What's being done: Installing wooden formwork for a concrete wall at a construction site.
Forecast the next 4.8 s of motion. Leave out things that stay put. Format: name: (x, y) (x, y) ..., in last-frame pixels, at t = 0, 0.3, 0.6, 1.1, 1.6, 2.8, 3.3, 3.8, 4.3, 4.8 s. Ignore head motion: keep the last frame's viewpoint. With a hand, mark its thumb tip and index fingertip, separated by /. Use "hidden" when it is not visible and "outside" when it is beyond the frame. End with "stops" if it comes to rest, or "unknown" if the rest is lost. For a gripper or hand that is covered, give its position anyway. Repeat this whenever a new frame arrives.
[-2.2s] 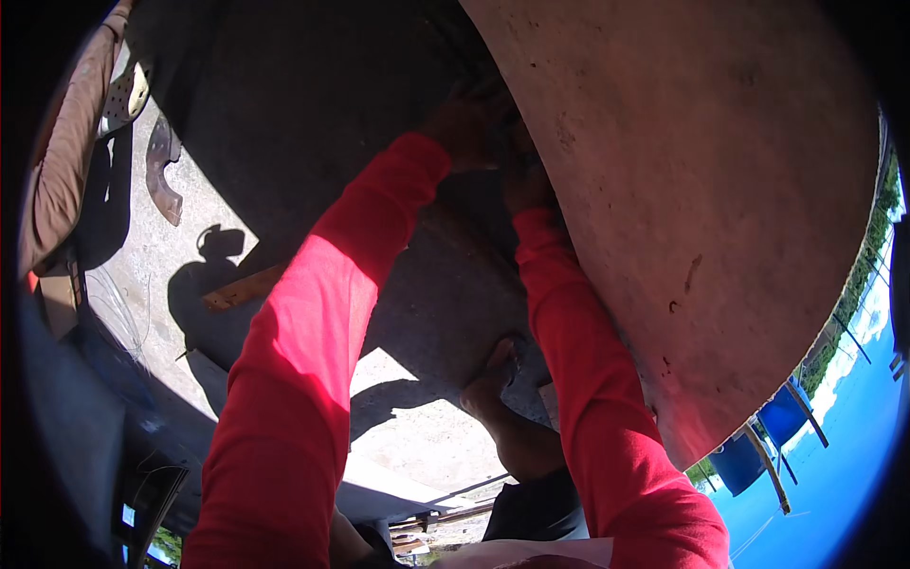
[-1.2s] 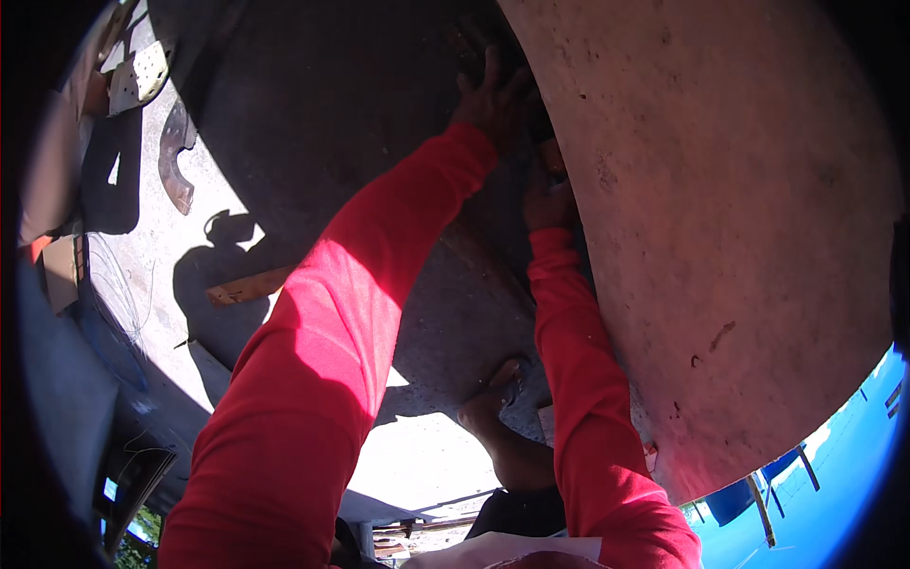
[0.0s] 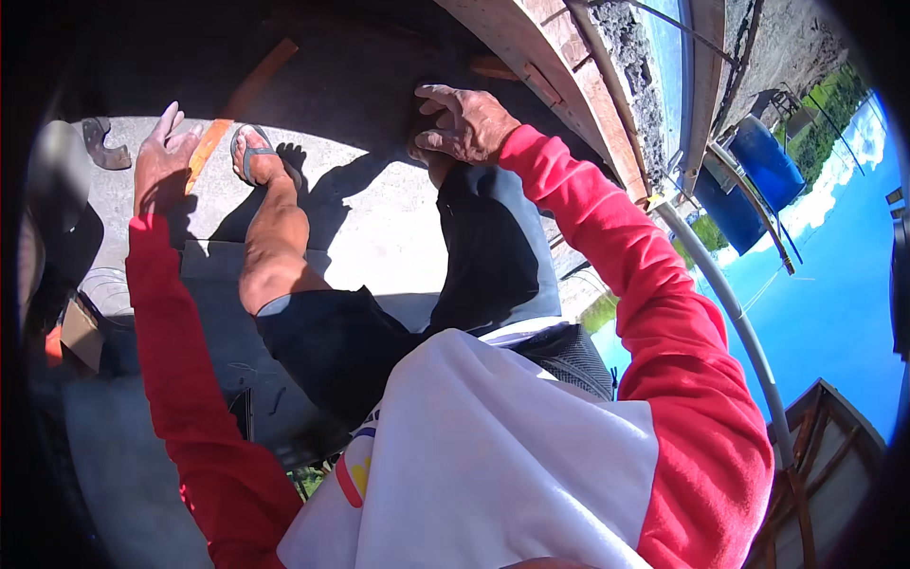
left hand: (195, 123)/(174, 101) outside/(483, 511) (607, 566)/(595, 541) (640, 489)/(643, 479) (666, 464)/(673, 450) outside/(339, 548) outside outside outside outside
right hand: (431, 138)/(428, 91) (678, 454)/(699, 365) (648, 535)/(647, 465) (689, 478)/(689, 431) (702, 460)/(702, 418) (537, 467)/(513, 443) (434, 472)/(410, 452) (301, 69)/(323, 50) (308, 40)/(332, 31) (329, 19)/(342, 30)

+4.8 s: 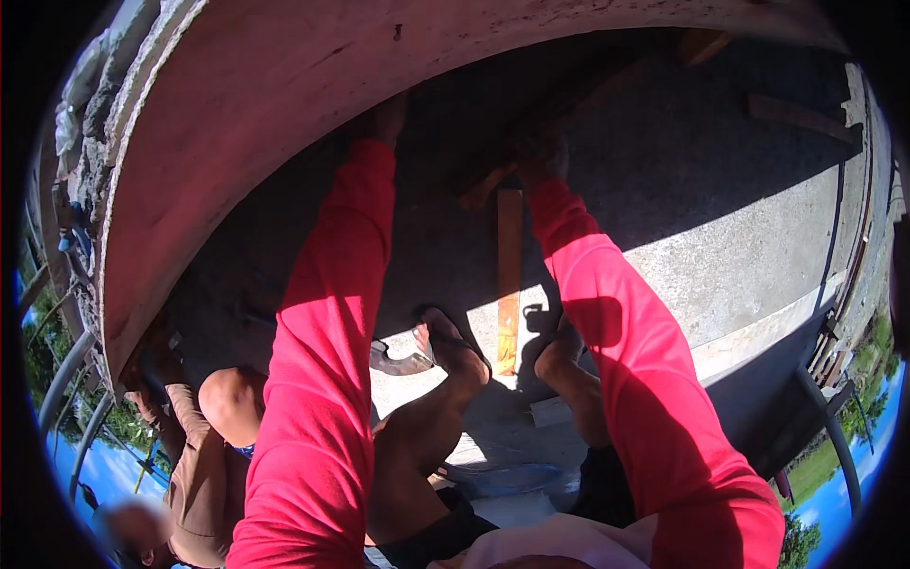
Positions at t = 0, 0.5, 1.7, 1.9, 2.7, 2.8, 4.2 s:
thick reddish-brown wooden beam: (537, 125) (529, 131) (563, 190) (467, 216) (476, 216) (446, 243) (463, 260)
left hand: (411, 73)/(388, 60) (400, 73)/(378, 64) (407, 74)/(370, 51) (407, 77)/(375, 52) (391, 70)/(358, 55) (399, 73)/(368, 55) unknown
right hand: (507, 140)/(534, 135) (508, 148)/(540, 133) (490, 211)/(544, 181) (475, 259)/(500, 200) (457, 247)/(505, 178) (465, 265)/(485, 191) (465, 236)/(514, 180)

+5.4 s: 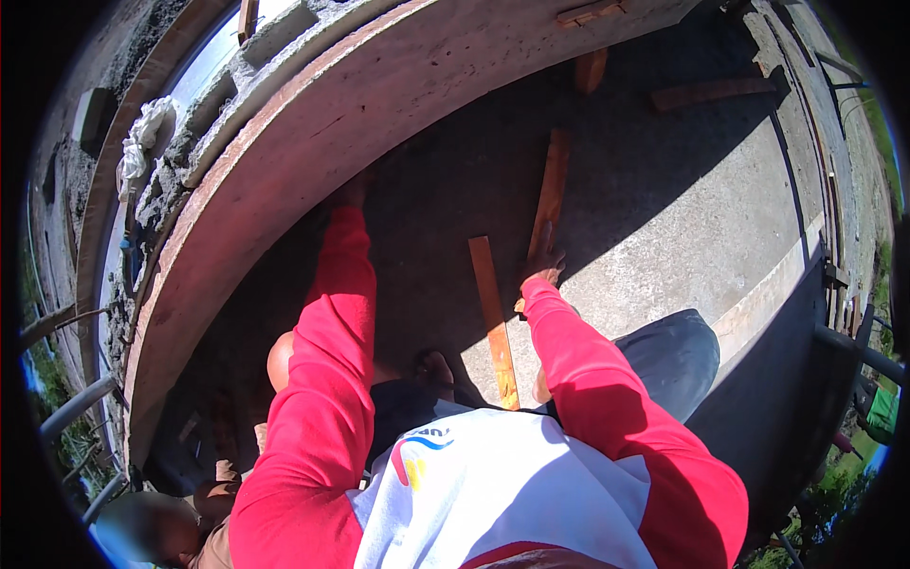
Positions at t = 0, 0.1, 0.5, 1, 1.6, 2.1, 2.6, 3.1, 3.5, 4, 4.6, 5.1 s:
thick reddish-brown wooden beam: (547, 213) (547, 209) (555, 208) (534, 208) (534, 208) (534, 208) (534, 208) (534, 208) (515, 188) (391, 240) (333, 242) (296, 258)
right hand: (535, 261)/(550, 224) (537, 261)/(554, 223) (534, 265)/(555, 225) (550, 171)/(599, 157) (550, 22)/outside (455, 77)/(526, 19) (450, 85)/(482, 50) (475, 95)/(500, 55) (479, 90)/(492, 53) (469, 88)/(511, 41) (468, 77)/(518, 21) (469, 89)/(513, 42)

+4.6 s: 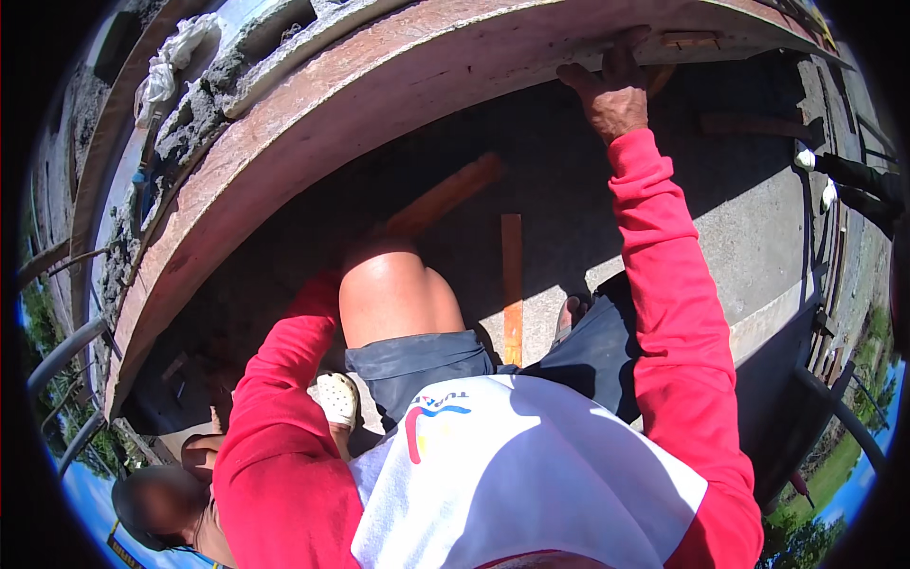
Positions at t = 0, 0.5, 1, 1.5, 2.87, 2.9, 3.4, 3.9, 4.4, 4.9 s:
thick reddish-brown wooden beam: (424, 211) (424, 221) (387, 229) (381, 289) (459, 203) (458, 200) (398, 272) (370, 302) hidden hidden
left hand: (395, 250)/(386, 215) (436, 265)/(422, 233) (425, 265)/(409, 243) (392, 314)/(379, 286) (399, 328)/(388, 330) (399, 327)/(388, 329) (397, 332)/(390, 333) (370, 330)/(363, 328) (410, 175)/(403, 157) (419, 103)/(413, 107)
right hand: (568, 66)/(627, 28) (560, 76)/(611, 43) (561, 76)/(615, 40) (555, 79)/(607, 35) (575, 60)/(628, 43) (576, 59)/(625, 43) (574, 83)/(630, 60) (552, 83)/(603, 45) (560, 95)/(549, 90) (584, 92)/(618, 46)

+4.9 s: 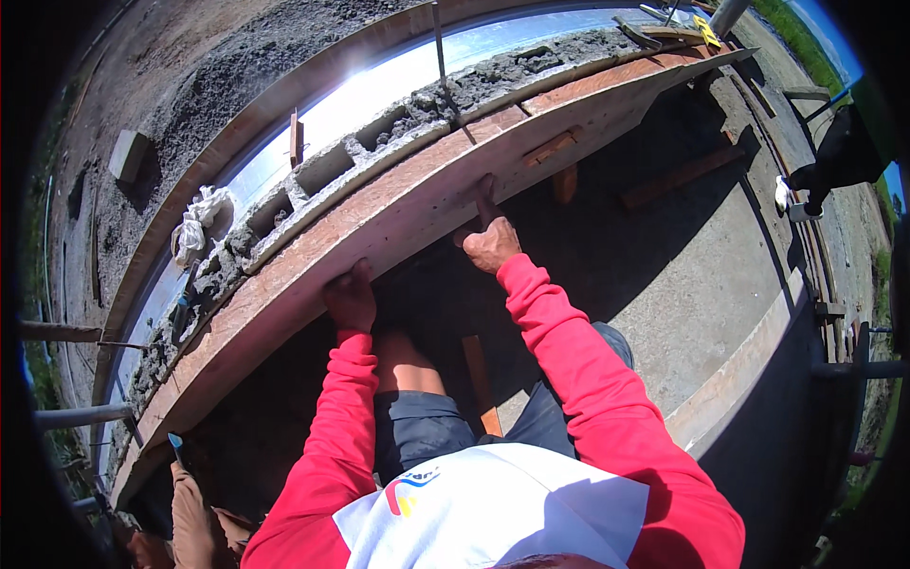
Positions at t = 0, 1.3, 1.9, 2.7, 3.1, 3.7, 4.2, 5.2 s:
left hand: (365, 264)/(364, 267) (343, 383)/(351, 409) (444, 355)/(421, 374) (465, 423)/(419, 380) (521, 488)/(487, 438) (535, 493)/(551, 505) (574, 523)/(582, 528) (582, 525)/(616, 516)
right hand: (467, 232)/(490, 185) (683, 229)/(674, 214) (603, 187)/(617, 209) (651, 122)/(635, 123) (656, 148)/(620, 136) (680, 108)/(625, 99) (679, 90)/(622, 81) (666, 103)/(608, 85)

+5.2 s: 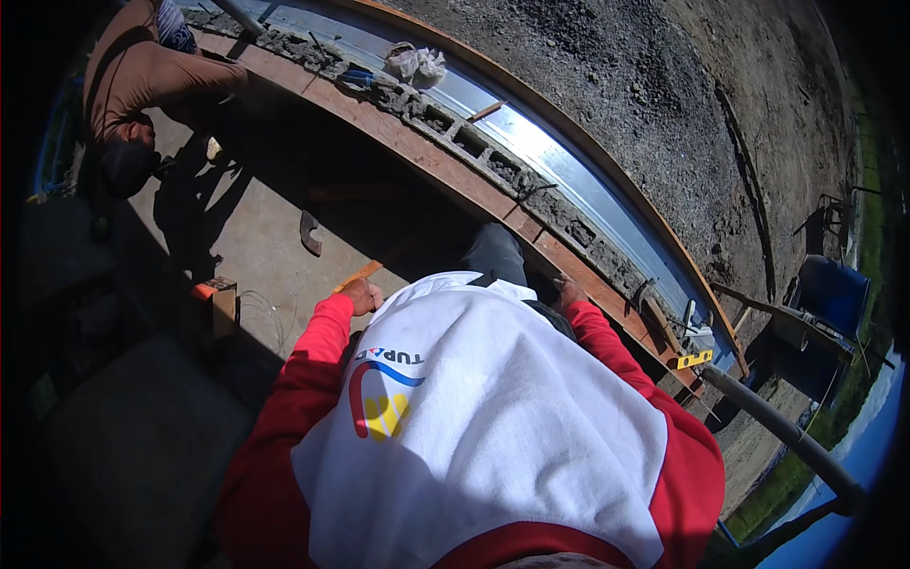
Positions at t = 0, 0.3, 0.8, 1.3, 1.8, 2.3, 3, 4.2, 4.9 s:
left hand: (375, 303)/(381, 312) (372, 304)/(381, 310) (370, 306)/(378, 311) (376, 309)/(384, 312) (373, 312)/(383, 312) (375, 301)/(378, 305) (376, 314)/(383, 313) (368, 323)/(375, 320) (308, 397)/(309, 397)
right hand: (550, 306)/(556, 276) (552, 302)/(555, 281) (567, 283)/(557, 265) (570, 280)/(558, 266) (567, 279)/(555, 260) (560, 289)/(562, 259) (555, 274)/(561, 247) (565, 286)/(573, 247) (496, 382)/(515, 351)

